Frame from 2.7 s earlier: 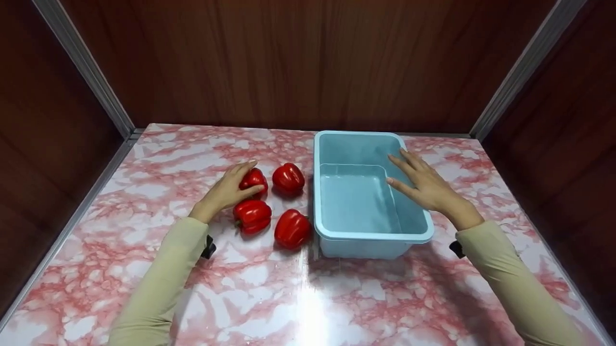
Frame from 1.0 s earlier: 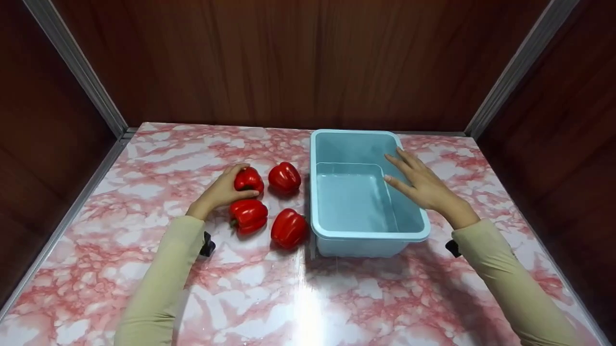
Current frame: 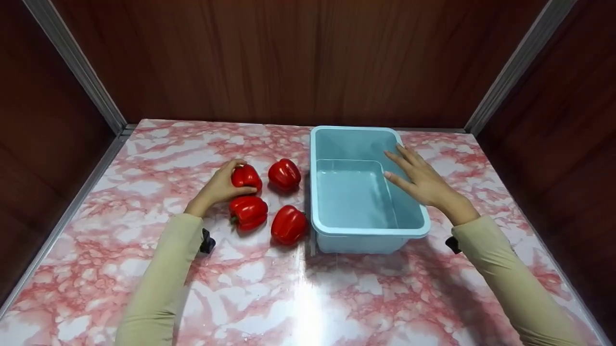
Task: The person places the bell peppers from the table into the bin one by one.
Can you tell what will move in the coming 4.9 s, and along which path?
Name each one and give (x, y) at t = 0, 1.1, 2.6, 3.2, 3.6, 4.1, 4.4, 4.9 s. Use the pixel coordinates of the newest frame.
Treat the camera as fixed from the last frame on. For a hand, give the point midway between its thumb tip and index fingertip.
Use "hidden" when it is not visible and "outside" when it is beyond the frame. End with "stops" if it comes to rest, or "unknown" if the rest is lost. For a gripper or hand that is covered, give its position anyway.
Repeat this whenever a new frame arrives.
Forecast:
red bell pepper: (246, 179) (245, 173) (249, 169) (253, 169) (255, 169) (256, 168) stops
left hand: (256, 173) (256, 166) (259, 161) (264, 162) (267, 161) stops

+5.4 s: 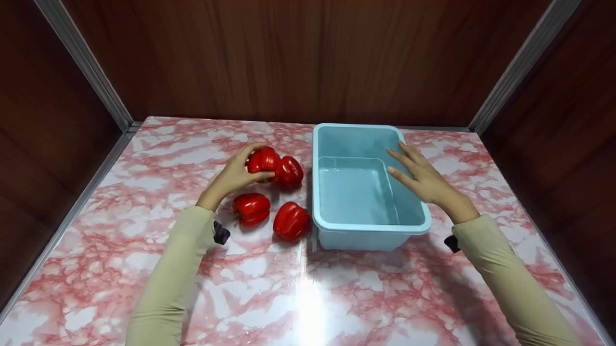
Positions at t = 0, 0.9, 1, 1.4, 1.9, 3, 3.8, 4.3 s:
red bell pepper: (264, 162) (268, 159) (270, 159) (271, 157) (273, 156) (279, 155) (283, 156) (284, 155)
left hand: (275, 155) (280, 152) (280, 152) (282, 150) (283, 148) (288, 148) (293, 147) (294, 147)

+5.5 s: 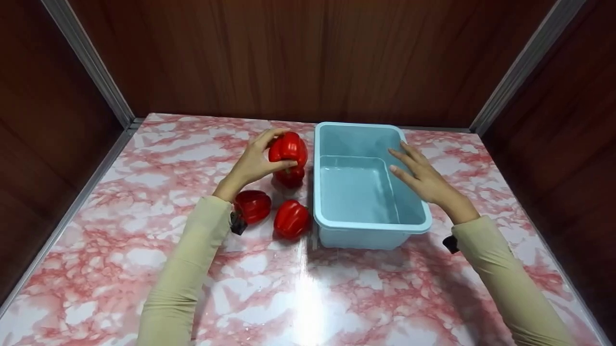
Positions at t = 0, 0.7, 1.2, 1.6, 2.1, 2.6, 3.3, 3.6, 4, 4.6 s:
red bell pepper: (288, 151) (291, 150) (293, 149) (294, 148) (296, 148) (301, 147) (303, 147) (306, 148) stops
left hand: (298, 143) (302, 141) (303, 141) (304, 140) (307, 140) (310, 140) (313, 139) (316, 139) stops

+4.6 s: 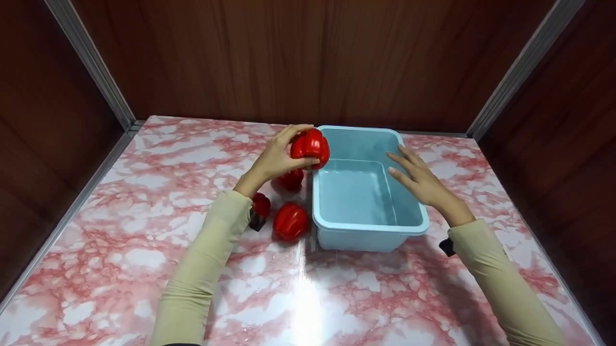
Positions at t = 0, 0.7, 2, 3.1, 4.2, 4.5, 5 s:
red bell pepper: (310, 149) (314, 148) (322, 149) (328, 151) (331, 153) stops
left hand: (320, 141) (325, 140) (333, 141) (338, 144) (342, 145) stops

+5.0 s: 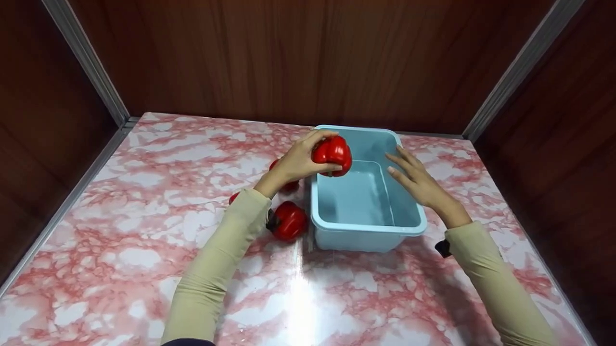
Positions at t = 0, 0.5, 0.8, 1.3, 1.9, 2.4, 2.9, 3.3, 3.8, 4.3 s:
red bell pepper: (332, 156) (334, 158) (334, 159) (335, 161) (336, 170) (353, 199) stops
left hand: (344, 148) (345, 150) (346, 151) (346, 152) (347, 152) (339, 147) (329, 146) (325, 147) (322, 148) (319, 149)

